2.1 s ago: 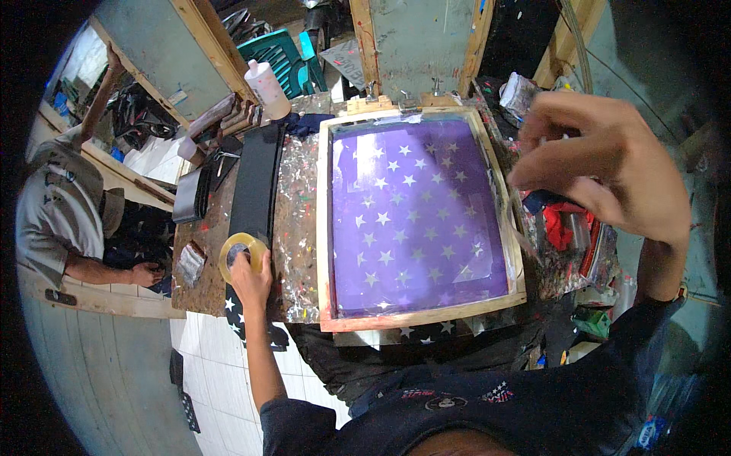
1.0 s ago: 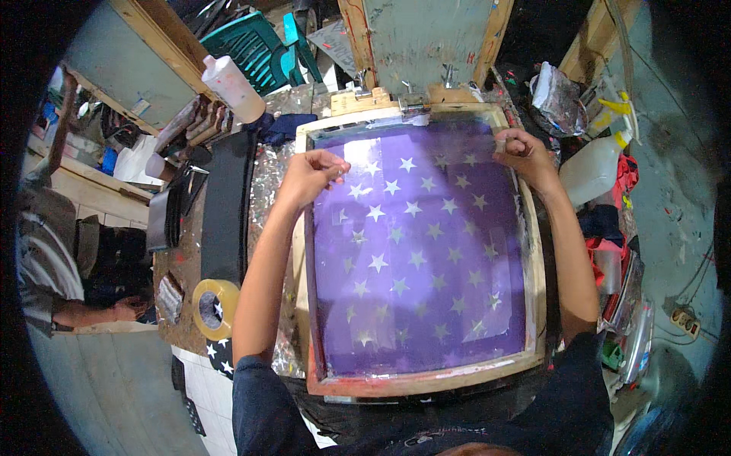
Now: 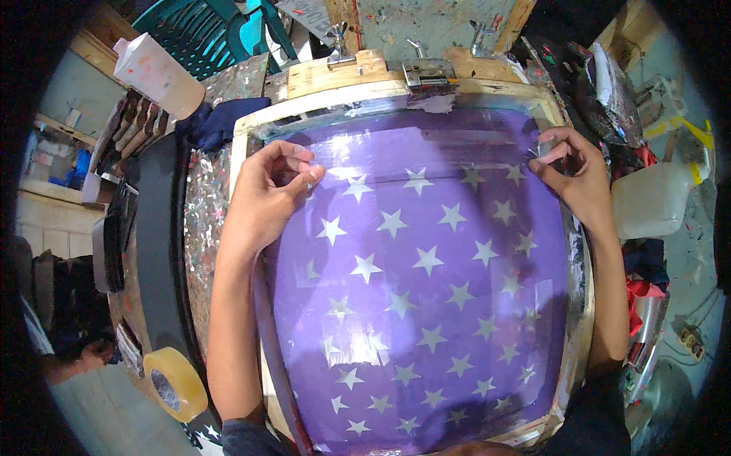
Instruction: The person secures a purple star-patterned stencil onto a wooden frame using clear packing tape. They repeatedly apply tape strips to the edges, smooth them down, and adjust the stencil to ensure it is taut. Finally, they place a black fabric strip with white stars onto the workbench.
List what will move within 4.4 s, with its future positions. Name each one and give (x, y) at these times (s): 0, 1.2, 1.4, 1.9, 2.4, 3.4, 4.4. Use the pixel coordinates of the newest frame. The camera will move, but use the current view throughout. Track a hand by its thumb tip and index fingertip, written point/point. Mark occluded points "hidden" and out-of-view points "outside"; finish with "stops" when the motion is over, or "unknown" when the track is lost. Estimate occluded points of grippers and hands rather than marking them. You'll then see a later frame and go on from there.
left hand: (323, 174)/(312, 166) (324, 182)/(303, 168) (323, 180)/(302, 167) (322, 182)/(303, 166) (321, 180)/(301, 167) (323, 183)/(302, 168) (324, 186)/(297, 174)

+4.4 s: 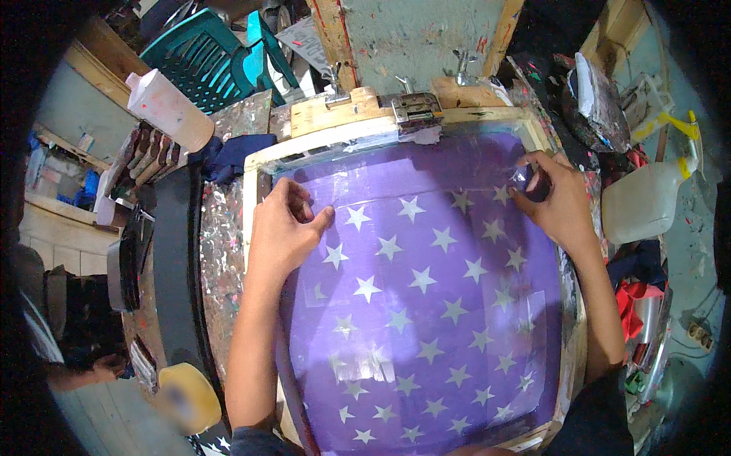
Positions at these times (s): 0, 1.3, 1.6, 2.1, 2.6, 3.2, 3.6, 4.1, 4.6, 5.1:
roll of clear packing tape: (187, 398) (187, 398) (187, 398) (187, 398) (187, 398) (187, 398) (187, 398) (194, 379) outside hidden
strip of clear tape: (417, 180) (425, 170) (403, 173) stops
left hand: (328, 215)/(303, 205) (344, 210)/(339, 188) (370, 207)/(365, 192) (380, 200)/(370, 180) (374, 198)/(340, 166) (365, 177)/(312, 171) (231, 368)/(184, 340) (229, 401)/(207, 388) outside unknown
right hand: (520, 194)/(528, 167) (505, 187)/(511, 165) (454, 198)/(452, 183) (423, 199)/(412, 178) (438, 191)/(457, 152) (460, 171)/(492, 143) (374, 193)/(379, 165) (222, 373)/(209, 351) outside unknown

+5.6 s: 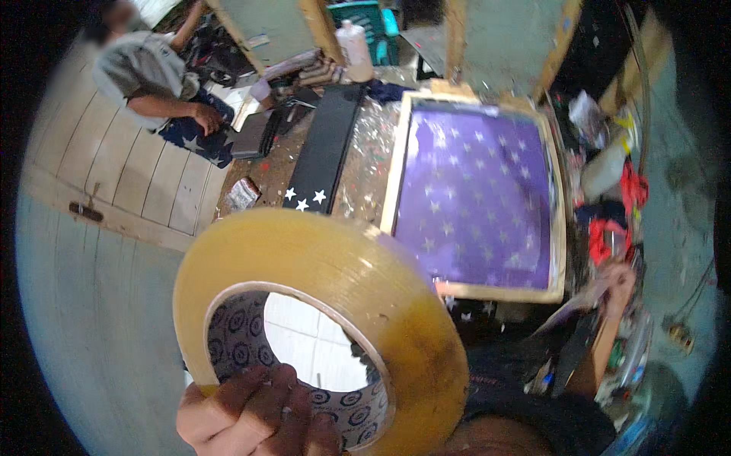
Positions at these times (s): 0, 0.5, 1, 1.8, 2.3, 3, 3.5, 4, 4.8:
roll of clear packing tape: (320, 340) (309, 189) (312, 196) stops
strip of clear tape: (543, 325) (613, 199) (542, 122) (488, 122) (485, 121) (483, 121) (485, 121) (479, 122) (479, 122)
left hand: (332, 434)/(305, 415) (330, 196)/(313, 197) (514, 204)/(510, 167) (436, 120)/(434, 120) (435, 123)/(427, 118) (436, 128)/(420, 117) (435, 123)/(420, 110) (451, 126)/(446, 121) (431, 129)/(418, 109)
right hand: (612, 281)/(614, 281) (622, 186)/(619, 169) (537, 93)/(532, 85) (529, 138)/(526, 129) (527, 139)/(525, 130) (524, 143)/(527, 133) (525, 142)/(530, 133) (515, 138)/(517, 138) (501, 137)/(508, 134)

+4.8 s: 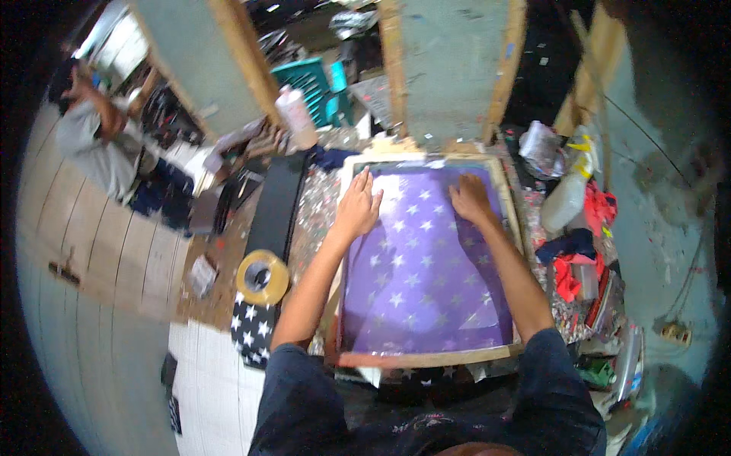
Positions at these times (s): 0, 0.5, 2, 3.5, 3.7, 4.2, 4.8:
roll of clear packing tape: (263, 277) (263, 275) (375, 384) (387, 425) stops
left hand: (375, 195)/(361, 174) (286, 295)/(268, 279) (400, 405)/(382, 395) (405, 449)/(388, 441) stops
right hand: (451, 189)/(459, 183) (292, 266)/(279, 241) (389, 382)/(399, 365) (397, 433)/(398, 407) (397, 433)/(399, 408) (393, 438)/(395, 412) (387, 427)/(394, 409)

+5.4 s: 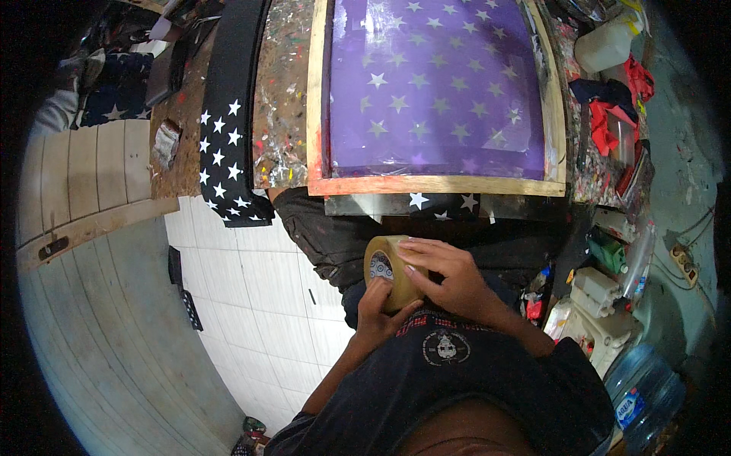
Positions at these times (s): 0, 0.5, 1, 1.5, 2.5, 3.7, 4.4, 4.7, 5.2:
roll of clear packing tape: (394, 271) (398, 270) (368, 264) (217, 289) (185, 115) (211, 121) stops
strip of clear tape: hidden hidden (433, 258) (522, 319) (595, 116) hidden outside outside (537, 39)
left hand: (419, 304)/(399, 289) (417, 307)/(396, 291) (380, 284)/(364, 258) (348, 372)/(245, 369) (226, 128)/(194, 142) (447, 2)/outside outside outside outside/(455, 21)
right hand: (410, 277)/(403, 252) (427, 278)/(428, 270) (473, 254)/(487, 245) (646, 253)/(659, 245) (653, 122)/(653, 112) unknown

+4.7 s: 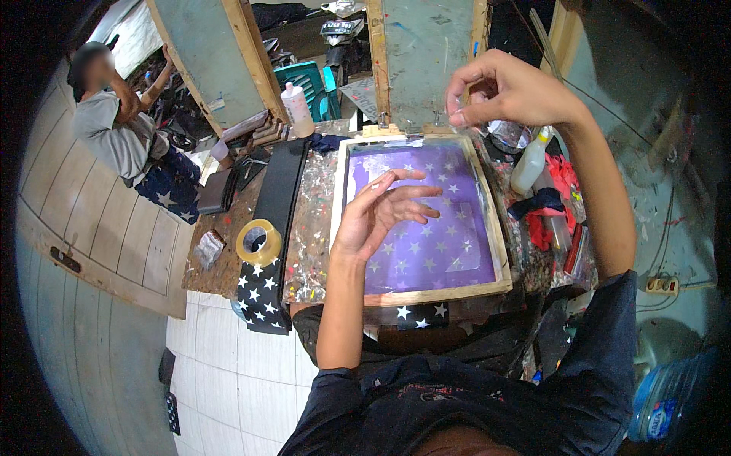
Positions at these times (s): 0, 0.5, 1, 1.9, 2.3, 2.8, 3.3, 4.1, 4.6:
strip of clear tape: (436, 160) (439, 190) (404, 242) (432, 173) (422, 156) (412, 150) (411, 154) stops
left hand: (386, 172)/(423, 175) (386, 180)/(412, 190) (363, 195)/(381, 193) (429, 227)/(437, 199) (380, 188)/(382, 184) (370, 156)/(368, 151) (368, 156)/(355, 149) (371, 157)/(362, 143) (384, 167)/(376, 155)
right hand: (457, 125)/(458, 119) (477, 194)/(474, 184) (438, 284)/(429, 270) (432, 142)/(432, 132) (463, 122)/(463, 122) (459, 153)/(457, 148) (458, 157)/(457, 150) (451, 157)/(453, 150) (445, 169)/(448, 157)

